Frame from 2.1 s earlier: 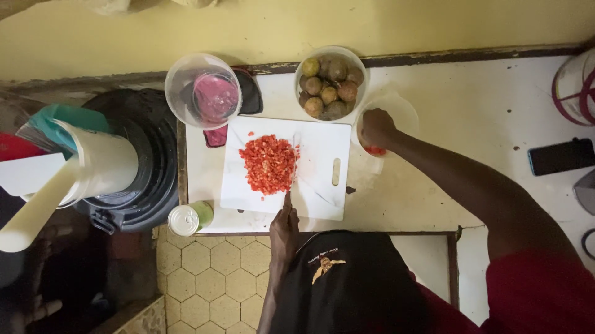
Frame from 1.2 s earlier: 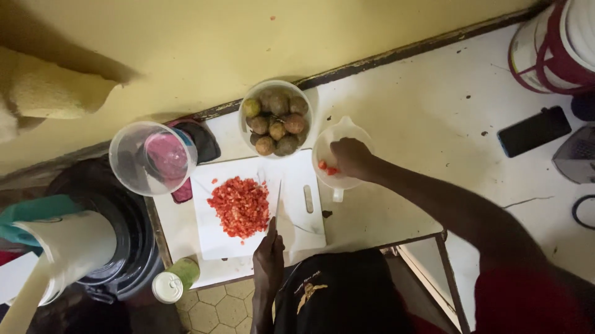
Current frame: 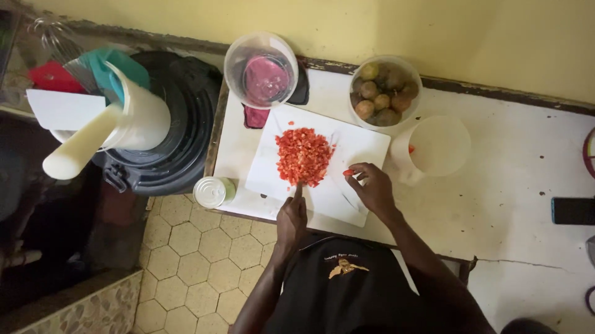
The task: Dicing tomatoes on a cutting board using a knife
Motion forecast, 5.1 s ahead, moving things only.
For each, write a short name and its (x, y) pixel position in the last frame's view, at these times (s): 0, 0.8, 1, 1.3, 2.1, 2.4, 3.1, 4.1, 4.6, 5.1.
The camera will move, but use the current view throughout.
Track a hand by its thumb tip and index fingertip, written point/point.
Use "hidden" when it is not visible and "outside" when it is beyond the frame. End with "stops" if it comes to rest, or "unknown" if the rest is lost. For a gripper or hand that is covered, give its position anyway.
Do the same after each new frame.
kitchen knife: (301, 176) (329, 176) (331, 181) (329, 184) (332, 179) (330, 180) (320, 192) stops
small red tomato piece: (349, 173) (345, 164) (341, 164) (341, 165) (341, 165) (338, 165) (332, 161) (330, 164) (335, 175) (337, 179)
left hand: (304, 200)/(302, 184) (329, 206)/(325, 187) (331, 207)/(328, 189) (328, 209)/(326, 192) (329, 208)/(329, 187) (326, 209)/(326, 187) (319, 221)/(318, 203) stops
right hand: (346, 177)/(350, 168) (344, 166)/(344, 161) (339, 170)/(347, 166) (344, 170)/(344, 162) (342, 169)/(344, 167) (341, 169)/(342, 167) (343, 157)/(344, 156) (331, 168)/(328, 160) (331, 179)/(337, 173) (335, 186)/(338, 174)

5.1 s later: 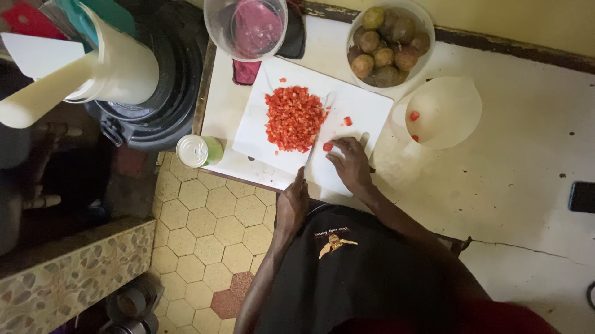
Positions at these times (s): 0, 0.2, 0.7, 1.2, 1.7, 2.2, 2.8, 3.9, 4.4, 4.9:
kitchen knife: (307, 159) (306, 157) (313, 154) stops
left hand: (305, 187)/(304, 168) (302, 185)/(302, 167) (309, 189)/(309, 165) (310, 189)/(312, 164) (310, 187)/(313, 162) (310, 189)/(313, 164) (313, 185)/(316, 162) (311, 187)/(312, 163) (308, 188)/(307, 164) (310, 184)/(311, 161)
right hand: (325, 154)/(329, 141) (319, 144)/(328, 137) (323, 141)/(325, 135) (325, 140)/(326, 136) (327, 139)/(328, 134) (327, 139)/(327, 136) (327, 139)/(327, 134) (332, 139)/(332, 131) (320, 140)/(322, 133) (322, 139)/(322, 134)

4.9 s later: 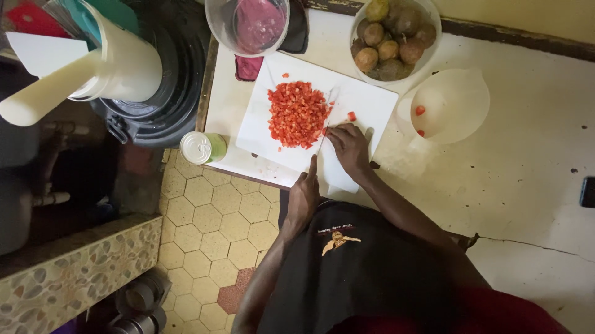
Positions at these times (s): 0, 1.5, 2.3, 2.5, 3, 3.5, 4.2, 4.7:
small red tomato piece: (351, 116) (351, 116) (340, 127) (340, 127) (340, 125) (339, 133) stops
right hand: (325, 134)/(325, 128) (333, 132)/(332, 128) (335, 130)/(337, 121) (336, 130)/(338, 123) (340, 128)/(338, 123) (342, 133)/(338, 128) (335, 133)/(338, 131) (334, 134)/(338, 130)

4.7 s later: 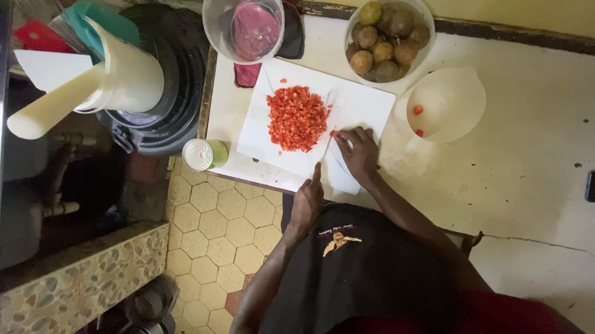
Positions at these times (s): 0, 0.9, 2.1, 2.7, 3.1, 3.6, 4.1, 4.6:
right hand: (332, 137)/(336, 132) (334, 136)/(337, 133) (335, 137)/(331, 132) (330, 138)/(336, 131) (333, 136)/(333, 131) (331, 135)/(332, 133) (332, 135)/(333, 131) (348, 130)/(343, 123)

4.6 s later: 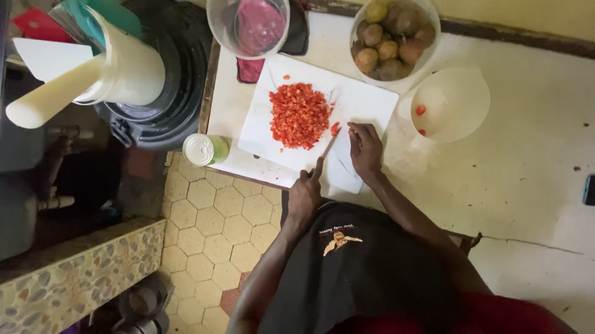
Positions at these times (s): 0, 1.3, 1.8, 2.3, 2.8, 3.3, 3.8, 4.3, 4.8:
kitchen knife: (325, 152) (311, 139) (324, 134) (316, 135) (318, 153) (316, 150) (323, 154) (332, 151) (334, 146)
small red tomato piece: hidden (403, 130) (401, 138) (407, 130) (415, 116) (338, 138) (341, 133) stops
left hand: (314, 183)/(323, 158) (314, 165)/(319, 155) (324, 161)/(319, 144) (318, 163)/(313, 146) (314, 184)/(314, 162) (312, 181)/(310, 157) (320, 185)/(319, 162) (324, 183)/(326, 158) (328, 177)/(331, 154)
right hand: (351, 130)/(347, 123) (419, 111)/(421, 113) (400, 134)/(406, 121) (405, 131)/(407, 135) (414, 121)/(422, 110) (336, 142)/(336, 137) (341, 138)/(342, 131) stops

